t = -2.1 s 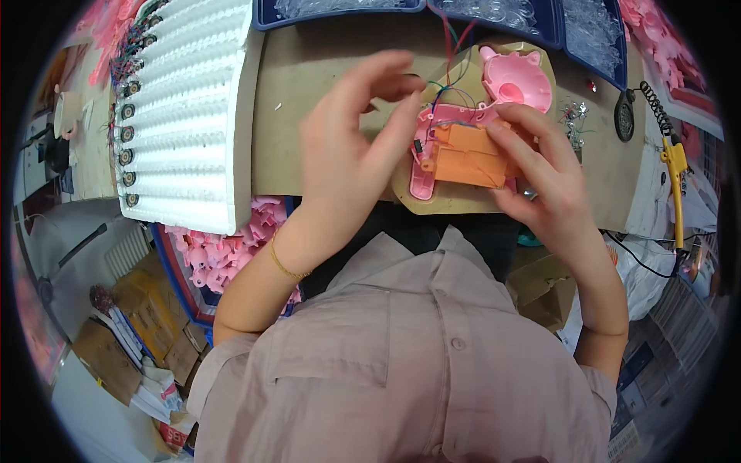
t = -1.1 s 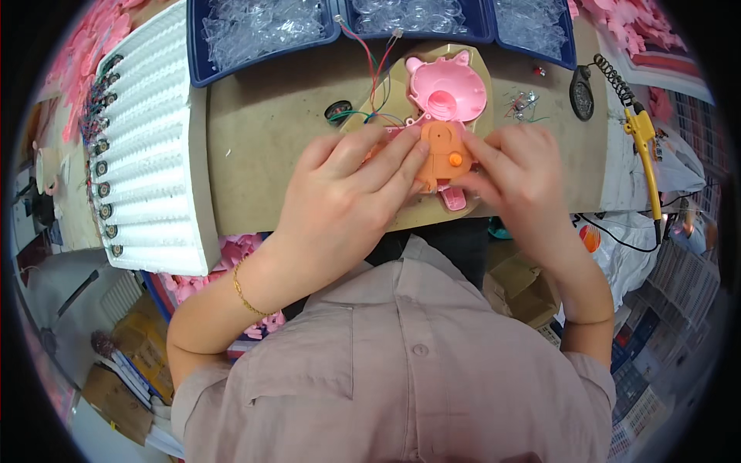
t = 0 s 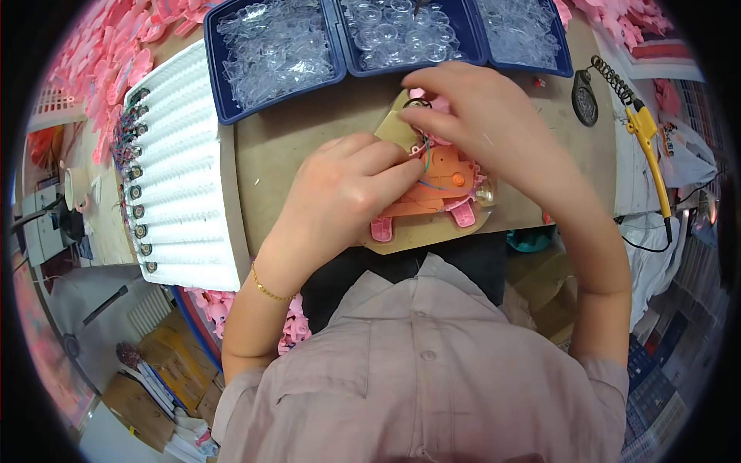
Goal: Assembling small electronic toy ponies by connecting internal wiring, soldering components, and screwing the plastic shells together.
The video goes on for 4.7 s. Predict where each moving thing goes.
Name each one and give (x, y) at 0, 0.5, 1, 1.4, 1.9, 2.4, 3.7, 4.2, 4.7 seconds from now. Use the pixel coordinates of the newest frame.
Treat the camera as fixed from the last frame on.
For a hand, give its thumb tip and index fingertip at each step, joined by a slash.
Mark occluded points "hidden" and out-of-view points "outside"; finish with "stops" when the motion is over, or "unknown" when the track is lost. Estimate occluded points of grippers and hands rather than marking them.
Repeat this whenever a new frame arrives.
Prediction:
small round speaker with wiring harness: (417, 108) (439, 133) (441, 132) (448, 131) (446, 132) stops
left hand: (405, 182)/(410, 167) (397, 165)/(391, 151) (392, 150)/(392, 148) (398, 158)/(394, 154) (414, 223)/(417, 198) (455, 210)/(452, 196) (424, 235)/(433, 214) stops
right hand: (421, 104)/(418, 80) (450, 136)/(449, 116) (456, 131)/(455, 119) (440, 236)/(438, 222) (485, 221)/(482, 186) (489, 174)/(483, 166) (488, 184)/(483, 169) (487, 182)/(487, 171) (486, 185)/(486, 174)

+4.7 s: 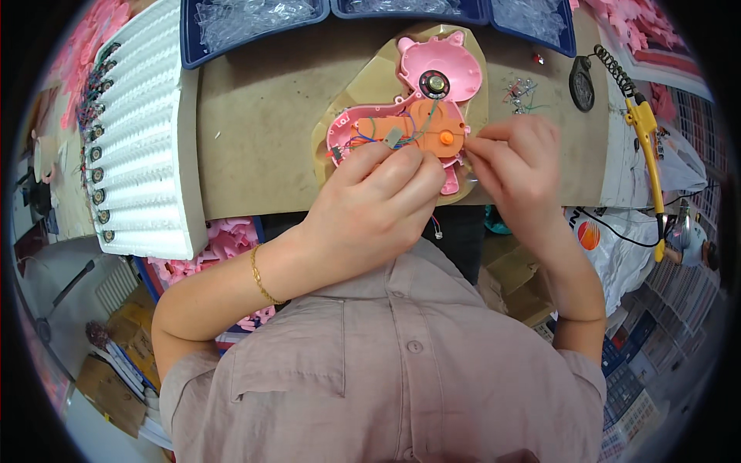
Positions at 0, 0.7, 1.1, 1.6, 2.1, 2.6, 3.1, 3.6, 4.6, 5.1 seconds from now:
pink pony shell half with blue linkage: hidden hidden hidden hidden hidden hidden (131, 138) (240, 112) (381, 109) (376, 110)
small clear plastic dome: hidden hidden hidden hidden (537, 64) (472, 158) stops
left hand: (408, 199)/(420, 179) (407, 203)/(424, 178) (343, 150)/(371, 73) unknown
right hand: (477, 153)/(479, 140) (492, 148)/(495, 133) (439, 19)/(443, 6) (460, 12)/(453, 2) (534, 70)/(531, 52) (472, 178)/(485, 153) (472, 178)/(488, 152) (487, 203)/(470, 190) (418, 171)/(418, 151) (411, 167)/(419, 151)

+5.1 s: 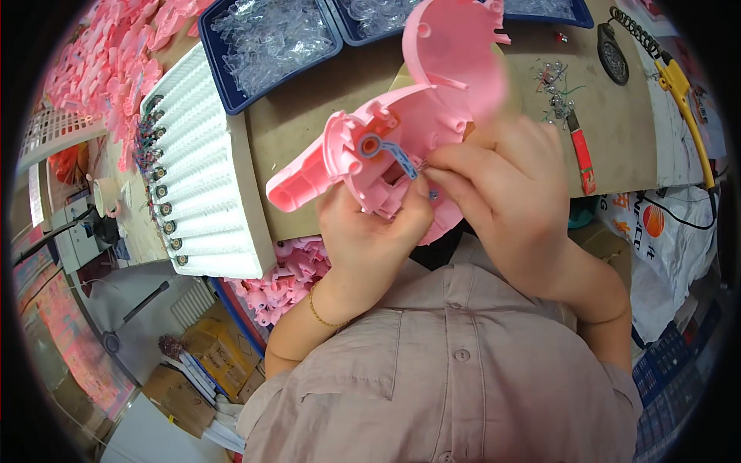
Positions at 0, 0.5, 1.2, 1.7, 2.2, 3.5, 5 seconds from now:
pink pony shell half with blue linkage: (403, 127) (419, 126) (469, 114) (463, 117) (468, 109) (424, 147) (472, 114)
left hand: (424, 181)/(404, 155) (431, 192)/(409, 144) (412, 190)/(410, 162) (432, 214)/(466, 169) (435, 219)/(457, 168) (384, 205)/(375, 181) (439, 187)/(461, 110)
right hand: (444, 176)/(443, 162) (454, 171)/(463, 159) (480, 147)/(441, 97) (452, 132)/(436, 108) (449, 117)/(457, 112) (487, 186)/(411, 120) (472, 205)/(467, 224)

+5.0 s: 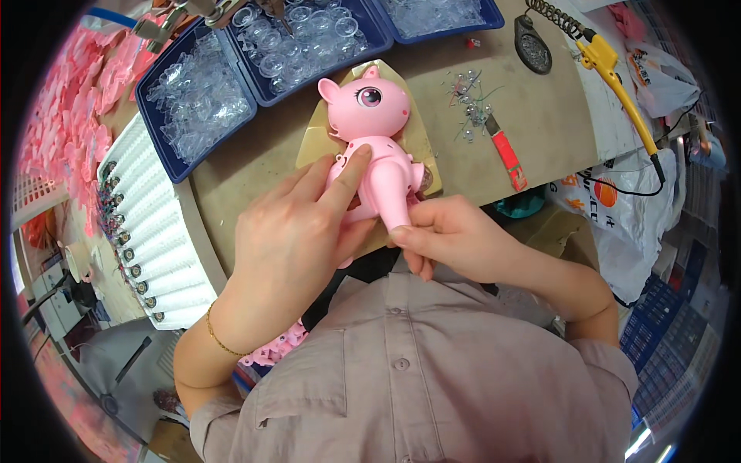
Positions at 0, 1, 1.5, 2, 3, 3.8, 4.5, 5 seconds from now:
black pneumatic screwdriver: (208, 12) (208, 12) (208, 12) outside hidden hidden (620, 375) hidden
left hand: (359, 224)/(365, 153) (372, 211)/(370, 157) (372, 218)/(366, 160) (374, 179)/(353, 118) (389, 161)/(367, 109) (366, 167)/(359, 119) (363, 159)/(363, 97) (229, 86)/(218, 84)
right hand: (393, 234)/(394, 250) (341, 74)/(345, 72) outside/(361, 22) unknown

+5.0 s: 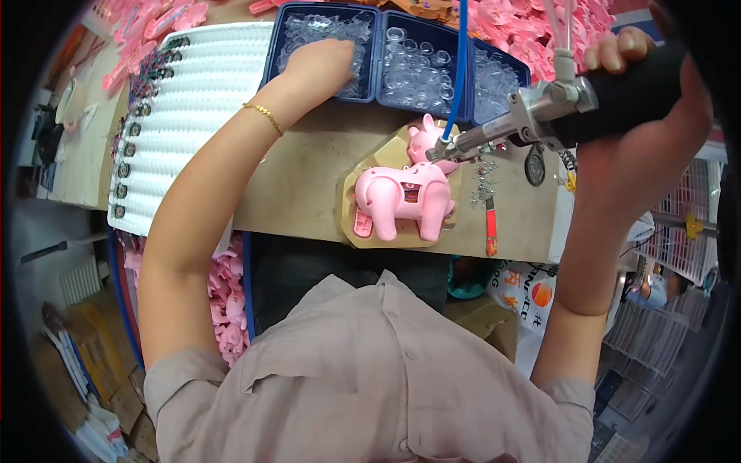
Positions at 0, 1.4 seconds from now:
black pneumatic screwdriver: (591, 104) (563, 101)
left hand: (344, 67)/(337, 58) (321, 18)/(321, 16)

